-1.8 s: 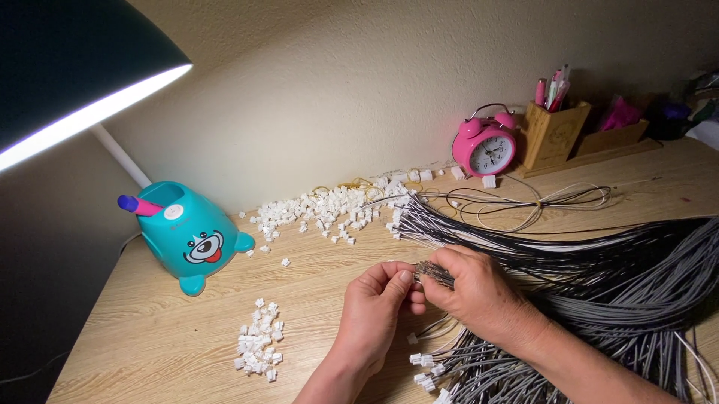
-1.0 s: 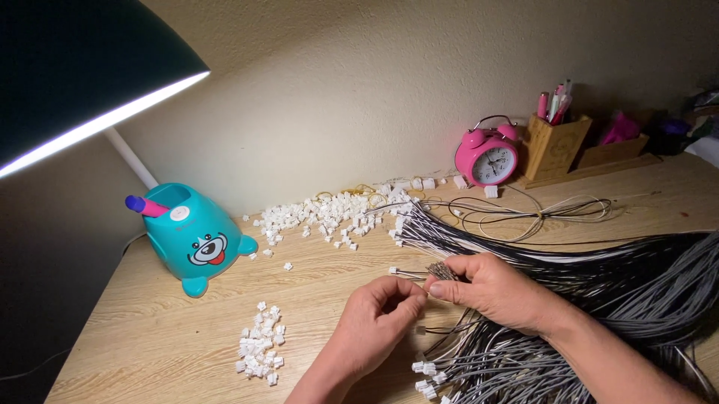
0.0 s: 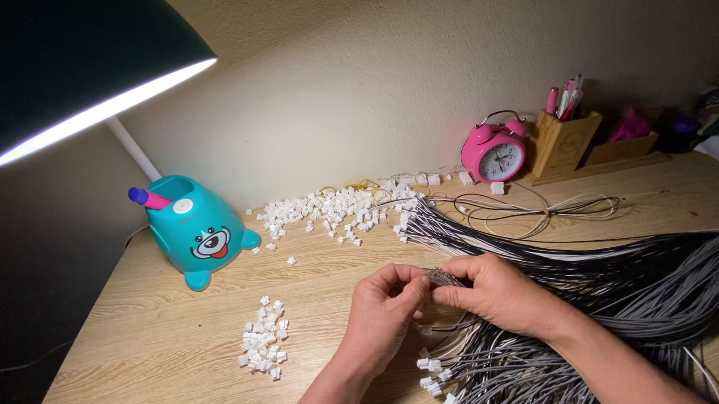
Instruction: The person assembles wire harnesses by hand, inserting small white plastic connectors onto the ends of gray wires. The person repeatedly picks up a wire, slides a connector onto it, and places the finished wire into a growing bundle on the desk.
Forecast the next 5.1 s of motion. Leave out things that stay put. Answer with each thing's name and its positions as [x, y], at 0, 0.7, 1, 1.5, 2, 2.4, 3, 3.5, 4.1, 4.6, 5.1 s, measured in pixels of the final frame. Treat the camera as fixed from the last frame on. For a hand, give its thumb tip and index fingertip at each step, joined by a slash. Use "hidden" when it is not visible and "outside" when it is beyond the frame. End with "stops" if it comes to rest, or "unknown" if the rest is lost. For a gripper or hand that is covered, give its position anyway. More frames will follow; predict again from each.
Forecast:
white connector with attached wires: hidden hidden hidden [397, 268] [399, 266] [416, 275] [420, 280] [424, 283] [426, 288] [421, 306] [417, 324]
left hand: [428, 279]/[429, 286] [429, 275]/[427, 286] [419, 273]/[418, 287] [394, 270]/[386, 260] [405, 277]/[398, 274] [414, 277]/[415, 272] [415, 281]/[419, 275] [422, 282]/[425, 279] [424, 289]/[427, 289] [428, 279]/[429, 283] [422, 281]/[421, 290]
right hand: [430, 294]/[437, 300] [430, 294]/[429, 290] [432, 281]/[431, 282] [433, 273]/[449, 287] [432, 273]/[450, 286] [437, 267]/[457, 279] [433, 277]/[440, 283] [436, 280]/[445, 285] [432, 278]/[444, 293] [430, 291]/[436, 301] [433, 279]/[446, 288]

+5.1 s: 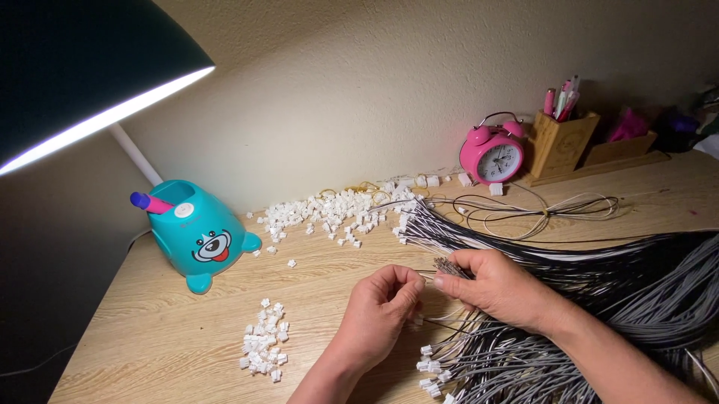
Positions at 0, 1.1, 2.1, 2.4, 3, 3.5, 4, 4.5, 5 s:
bundle of gray wires: [625, 328] [622, 326] [622, 328] [623, 328] [623, 328] [633, 322] [627, 323] [633, 324] [646, 324]
white connector with attached wires: hidden [400, 267] [419, 284] [420, 284] [425, 286] [418, 301] hidden hidden hidden
left hand: [422, 282]/[421, 291] [401, 272]/[400, 270] [416, 292]/[412, 280] [417, 291]/[412, 280] [422, 289]/[418, 281] [416, 303]/[423, 306] [429, 282]/[430, 285] [425, 285]/[426, 295] [394, 240]/[395, 229]
right hand: [433, 280]/[446, 289] [437, 275]/[435, 273] [435, 278]/[452, 290] [440, 284]/[450, 290] [438, 286]/[448, 291] [439, 291]/[435, 290] [435, 290]/[442, 298] [437, 284]/[444, 293] [441, 320]/[451, 322]

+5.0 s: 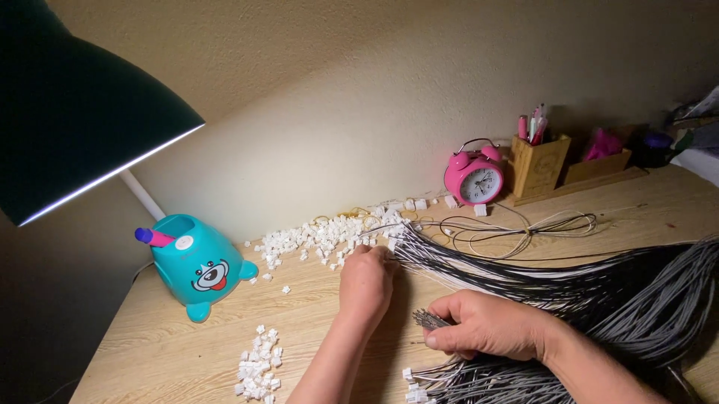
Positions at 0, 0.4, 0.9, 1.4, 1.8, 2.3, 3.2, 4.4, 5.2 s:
bundle of gray wires: [618, 340] [613, 336] [596, 337] [594, 339] [596, 337] [599, 337] [603, 338] [613, 339] [601, 339]
white connector with attached wires: [389, 254] [392, 291] [391, 306] [392, 306] [396, 307] [404, 310] hidden [402, 324] [402, 324]
white connector with attached wires: hidden hidden hidden hidden hidden hidden hidden [398, 264] [401, 299]
left hand: [385, 264]/[386, 253] [401, 293]/[400, 288] [395, 306]/[399, 298] [395, 306]/[399, 301] [397, 307]/[400, 301] [406, 307]/[409, 305] [418, 304]/[419, 308] [394, 265]/[397, 264] [399, 300]/[401, 294]
right hand: [428, 342]/[437, 344] [423, 319]/[429, 323] [420, 304]/[432, 313] [418, 309]/[429, 309] [420, 308]/[431, 305] [418, 308]/[426, 308] [419, 323]/[421, 325] [422, 296]/[437, 306] [417, 301]/[435, 311]

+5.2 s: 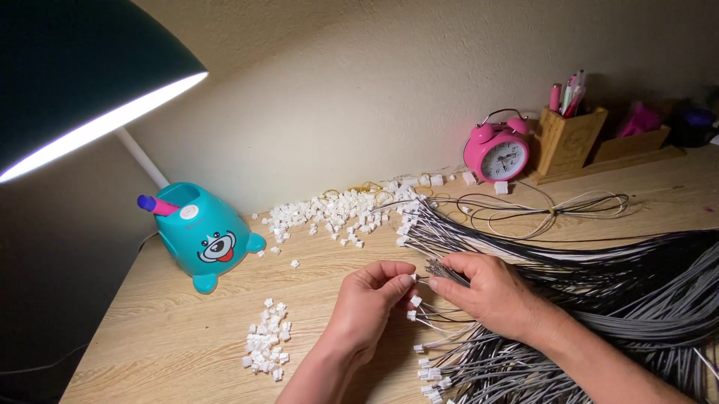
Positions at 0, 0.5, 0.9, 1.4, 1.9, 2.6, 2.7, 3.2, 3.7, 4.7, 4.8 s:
left hand: [412, 278]/[414, 273] [414, 282]/[414, 276] [416, 283]/[416, 276] [418, 284]/[417, 274] [413, 285]/[414, 274] [418, 286]/[417, 276] [421, 286]/[417, 277] [422, 287]/[424, 277] [422, 287]/[424, 278] [425, 276]/[426, 285] [424, 276]/[425, 286]

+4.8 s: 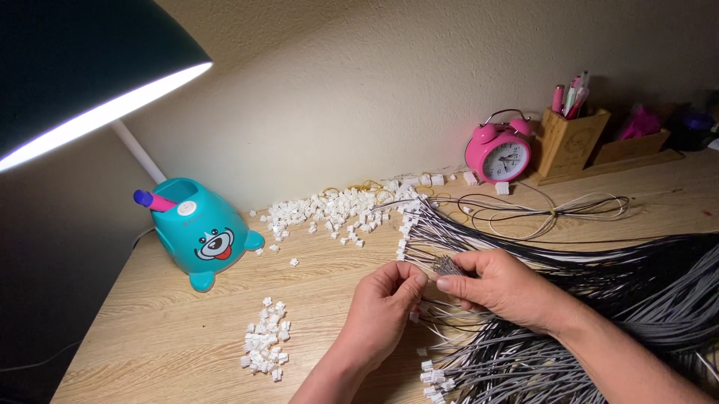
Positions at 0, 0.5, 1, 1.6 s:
white connector with attached wires: hidden [401, 252] [404, 257] [414, 279]
left hand: [425, 275]/[427, 286] [409, 272]/[414, 272] [408, 259]/[400, 255] [412, 278]/[411, 268]
right hand: [437, 285]/[440, 292] [438, 277]/[455, 288] [434, 288]/[450, 299] [434, 276]/[454, 286]

